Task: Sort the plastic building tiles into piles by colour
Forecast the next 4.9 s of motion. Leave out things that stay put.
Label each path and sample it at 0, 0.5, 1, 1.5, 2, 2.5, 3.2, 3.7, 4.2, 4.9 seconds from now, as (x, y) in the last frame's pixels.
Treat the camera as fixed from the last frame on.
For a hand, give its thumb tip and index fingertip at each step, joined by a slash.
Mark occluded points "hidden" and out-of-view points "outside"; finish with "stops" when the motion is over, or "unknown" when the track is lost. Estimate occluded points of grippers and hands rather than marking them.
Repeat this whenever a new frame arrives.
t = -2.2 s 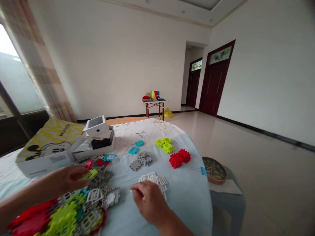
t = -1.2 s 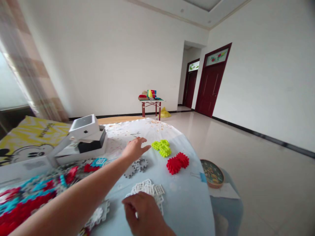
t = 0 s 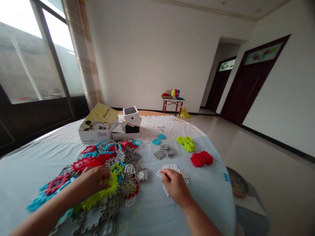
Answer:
lime green tile: (110, 182) (114, 177) (124, 167) (179, 138) (183, 138) hidden hidden hidden hidden hidden
left hand: (110, 182)/(108, 181) (116, 183)/(117, 181) (126, 172)/(130, 157) (179, 141)/(176, 134) (179, 136)/(177, 132) (126, 156)/(125, 155) (132, 170)/(132, 171) (155, 168)/(157, 163) (141, 182)/(145, 176) (139, 181)/(144, 163)
right hand: (164, 174)/(159, 173) (185, 152)/(182, 152) (183, 157)/(179, 157) (183, 156)/(179, 156) (183, 155)/(179, 156) (183, 158)/(180, 158) (183, 159)/(180, 158) (184, 160)/(182, 159) stops

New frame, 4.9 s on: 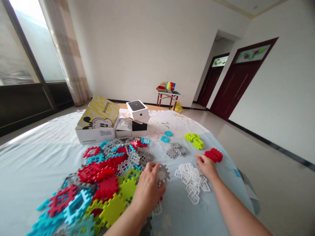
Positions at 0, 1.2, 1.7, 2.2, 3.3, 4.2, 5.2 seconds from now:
grey toothed tile: (163, 173) (188, 155) (190, 150) (177, 147) hidden hidden hidden
small round white insert: (161, 175) (172, 181) (199, 200) stops
solid lime green tile: (151, 191) (151, 191) (151, 191) (151, 191) (153, 189) hidden (157, 194)
left hand: (161, 184)/(162, 165) (171, 176)/(174, 175) (181, 186)/(179, 178) (182, 217)/(193, 212) outside (171, 203)/(172, 197) (130, 178)/(129, 173)
right hand: (198, 157)/(196, 156) (187, 165)/(185, 149) (188, 153)/(190, 144) (175, 148)/(176, 135) (157, 183)/(152, 180) (168, 165)/(164, 161) (180, 150)/(177, 149)

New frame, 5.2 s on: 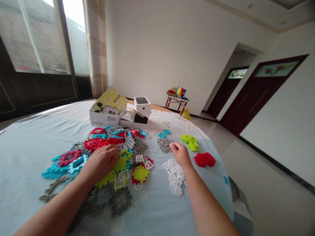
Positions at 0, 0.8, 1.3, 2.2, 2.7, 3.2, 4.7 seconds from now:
red open-frame tile: (149, 162) (149, 162) (149, 162) (149, 162) (149, 162) (149, 162) (153, 156)
white lattice window insert: (148, 165) (148, 165) (148, 165) (150, 164) (152, 162) (154, 160) hidden
left hand: (120, 155)/(121, 153) (128, 182)/(131, 174) (132, 164)/(134, 163) (154, 165)/(152, 167) (149, 167)/(145, 169) (154, 160)/(152, 163) (156, 162)/(157, 154)
right hand: (170, 144)/(168, 144) (183, 148)/(180, 146) (182, 148)/(180, 147) (181, 150)/(178, 148) stops

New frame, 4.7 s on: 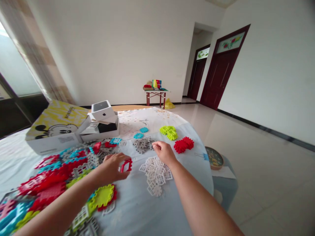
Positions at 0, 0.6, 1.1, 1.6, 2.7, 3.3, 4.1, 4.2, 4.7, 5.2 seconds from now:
solid lime green tile: (103, 196) (103, 196) hidden hidden (101, 197) (117, 171) (131, 149) (144, 138) (170, 127) hidden
red open-frame tile: (126, 166) (129, 163) (178, 137) (180, 142) hidden hidden hidden hidden hidden hidden
left hand: (128, 172)/(131, 162) (131, 166)/(130, 159) (183, 141)/(176, 135) (179, 130)/(173, 129) (104, 208)/(112, 191) unknown

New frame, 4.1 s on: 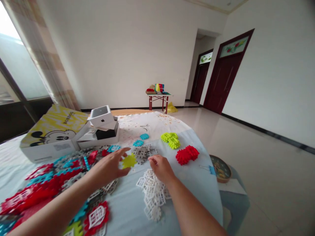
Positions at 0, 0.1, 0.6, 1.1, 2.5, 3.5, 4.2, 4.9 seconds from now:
solid lime green tile: (129, 161) (143, 149) (172, 136) hidden hidden hidden hidden hidden
white lattice window insert: outside outside outside outside outside hidden outside (133, 189)
left hand: (129, 168)/(131, 150) (144, 155)/(143, 141) (175, 138)/(170, 129) (131, 153)/(131, 152) (98, 201)/(102, 203) outside/(76, 232) outside (123, 185)/(127, 173)
right hand: (152, 160)/(148, 160) (152, 160)/(148, 159) (154, 159)/(152, 160) (153, 160)/(149, 159) (153, 161)/(151, 160) (155, 161)/(154, 160) stops

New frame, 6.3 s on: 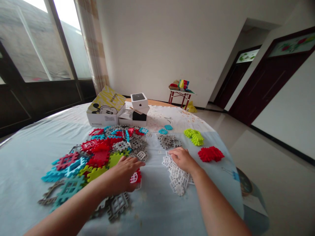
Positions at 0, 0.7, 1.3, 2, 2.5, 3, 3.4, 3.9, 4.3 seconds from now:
solid red tile: (136, 177) (141, 162) (150, 158) (214, 148) (215, 151) hidden hidden hidden hidden
white arched window insert: (134, 178) (133, 163) hidden hidden hidden hidden hidden hidden hidden
white lattice window insert: (136, 185) (136, 185) (136, 185) (136, 185) (136, 185) (136, 185) (136, 185) (136, 185) (172, 163)
left hand: (135, 184)/(146, 167) (140, 171)/(144, 156) (149, 163)/(148, 153) (148, 165)/(148, 158) (142, 163)/(144, 158) (141, 163)/(144, 159) (128, 148)/(131, 147) (121, 144)/(123, 142) (101, 131)/(104, 130)
right hand: (173, 155)/(167, 155) (172, 152)/(168, 151) (154, 174)/(154, 151) (215, 152)/(211, 141) (224, 156)/(218, 144) (222, 153)/(215, 145) (165, 161)/(158, 155) (133, 195)/(130, 183) (168, 166)/(165, 157)

